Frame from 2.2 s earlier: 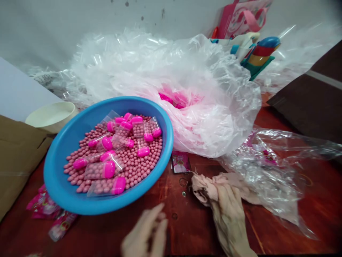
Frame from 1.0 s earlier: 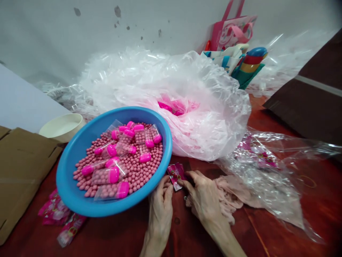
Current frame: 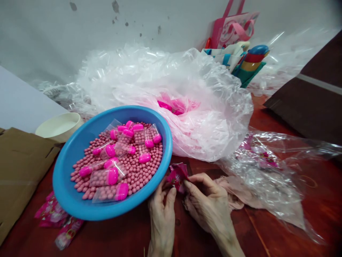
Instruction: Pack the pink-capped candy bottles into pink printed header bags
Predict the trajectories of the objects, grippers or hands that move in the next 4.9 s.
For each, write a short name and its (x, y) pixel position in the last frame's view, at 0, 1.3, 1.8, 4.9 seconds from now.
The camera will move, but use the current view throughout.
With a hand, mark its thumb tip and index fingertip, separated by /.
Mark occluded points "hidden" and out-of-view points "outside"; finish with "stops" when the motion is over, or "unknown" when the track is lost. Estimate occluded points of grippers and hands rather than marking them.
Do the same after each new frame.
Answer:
pink printed header bag: (176, 178) (177, 187) (174, 194) (175, 210)
left hand: (171, 186)/(169, 177) (181, 194)/(183, 198) (177, 204)/(179, 209) (172, 187)/(173, 182)
right hand: (187, 180)/(187, 183) (193, 193)/(183, 179) (189, 202)/(177, 189) (181, 194)/(181, 210)

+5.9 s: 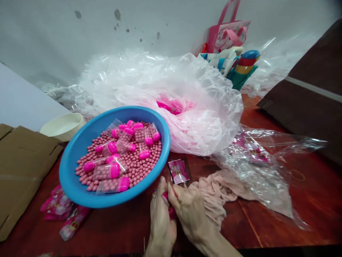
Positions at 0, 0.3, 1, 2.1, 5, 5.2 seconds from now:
pink printed header bag: (168, 202) (163, 205) (135, 227) (119, 220) stops
pink printed header bag: hidden hidden (160, 203) (159, 210) (167, 206) (164, 208)
right hand: (166, 191)/(170, 201) (170, 192)/(170, 211) unknown

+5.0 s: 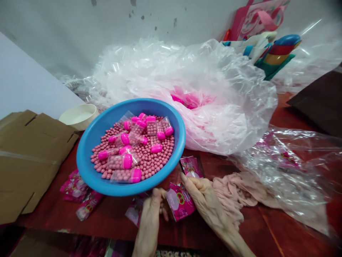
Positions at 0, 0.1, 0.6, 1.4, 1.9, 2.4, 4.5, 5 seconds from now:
pink printed header bag: (180, 202) (176, 203) (176, 210) (165, 206) (159, 206) (160, 201) (151, 196) (151, 196)
pink printed header bag: hidden hidden (173, 191) (173, 191) (174, 200) (176, 202) (168, 213) (157, 227)
left hand: (159, 188)/(168, 204) (166, 187)/(170, 204) (160, 196)/(165, 196) (172, 208)/(165, 217) (155, 198)/(147, 191) (159, 199)/(158, 198) (163, 192)/(165, 186) (159, 189)/(161, 216)
right hand: (181, 177)/(191, 196) (175, 189)/(176, 197) (175, 180)/(190, 198) (164, 204)/(167, 221) (178, 198)/(178, 187) (183, 197)/(185, 191) (166, 188)/(170, 196) (153, 229)/(157, 229)

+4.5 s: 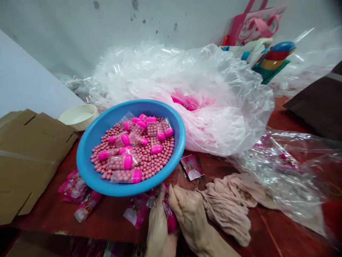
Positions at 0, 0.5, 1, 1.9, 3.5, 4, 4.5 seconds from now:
pink printed header bag: (169, 213) (159, 227) (164, 210) (183, 197) (166, 198) (168, 213) (179, 215)
left hand: (163, 192)/(165, 186) (160, 188)/(162, 216) (163, 184)/(164, 204) (173, 200)/(180, 202) unknown
right hand: (166, 188)/(171, 197) (154, 229)/(158, 229) unknown

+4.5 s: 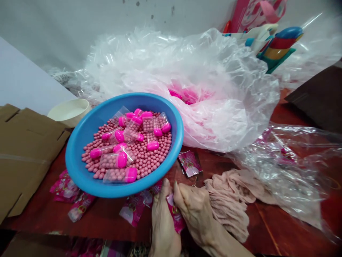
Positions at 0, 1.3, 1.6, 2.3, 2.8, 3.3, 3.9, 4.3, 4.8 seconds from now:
pink printed header bag: (175, 213) (174, 204) (175, 205) (176, 208) (175, 208) (173, 207) (170, 199) (176, 211) (150, 197)
left hand: (162, 182)/(169, 182) (175, 221)/(180, 230) (165, 212)/(169, 201) (171, 209)/(170, 204) (169, 209)/(170, 205) (170, 214)/(168, 203) (168, 207)/(171, 210) (173, 216)/(179, 216) (141, 209)/(132, 213)
right hand: (170, 190)/(172, 199) (188, 196)/(173, 179) (185, 203)/(175, 186) (181, 197)/(183, 195) (183, 189)/(182, 199) (174, 202)/(175, 195) (175, 207)/(169, 193) (181, 210)/(183, 217) (145, 229)/(147, 204)

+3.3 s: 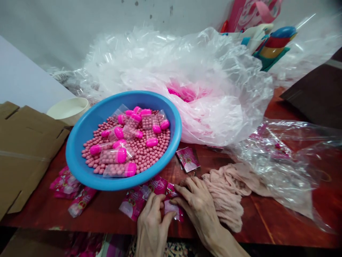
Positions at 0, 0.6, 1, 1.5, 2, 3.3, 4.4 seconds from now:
pink printed header bag: (173, 202) (170, 194) (175, 204) (151, 186) (113, 138) (93, 140) (87, 142)
left hand: (170, 208)/(167, 198) (168, 201)/(170, 203) (173, 208)/(178, 208) (142, 195)/(135, 197) (102, 139)/(103, 136) (83, 136)/(80, 135) (81, 138)/(75, 137)
right hand: (173, 197)/(175, 190) (174, 200)/(169, 187) (180, 200)/(182, 208) (147, 214)/(147, 192) (115, 147)/(135, 156) (121, 123)/(133, 137) unknown

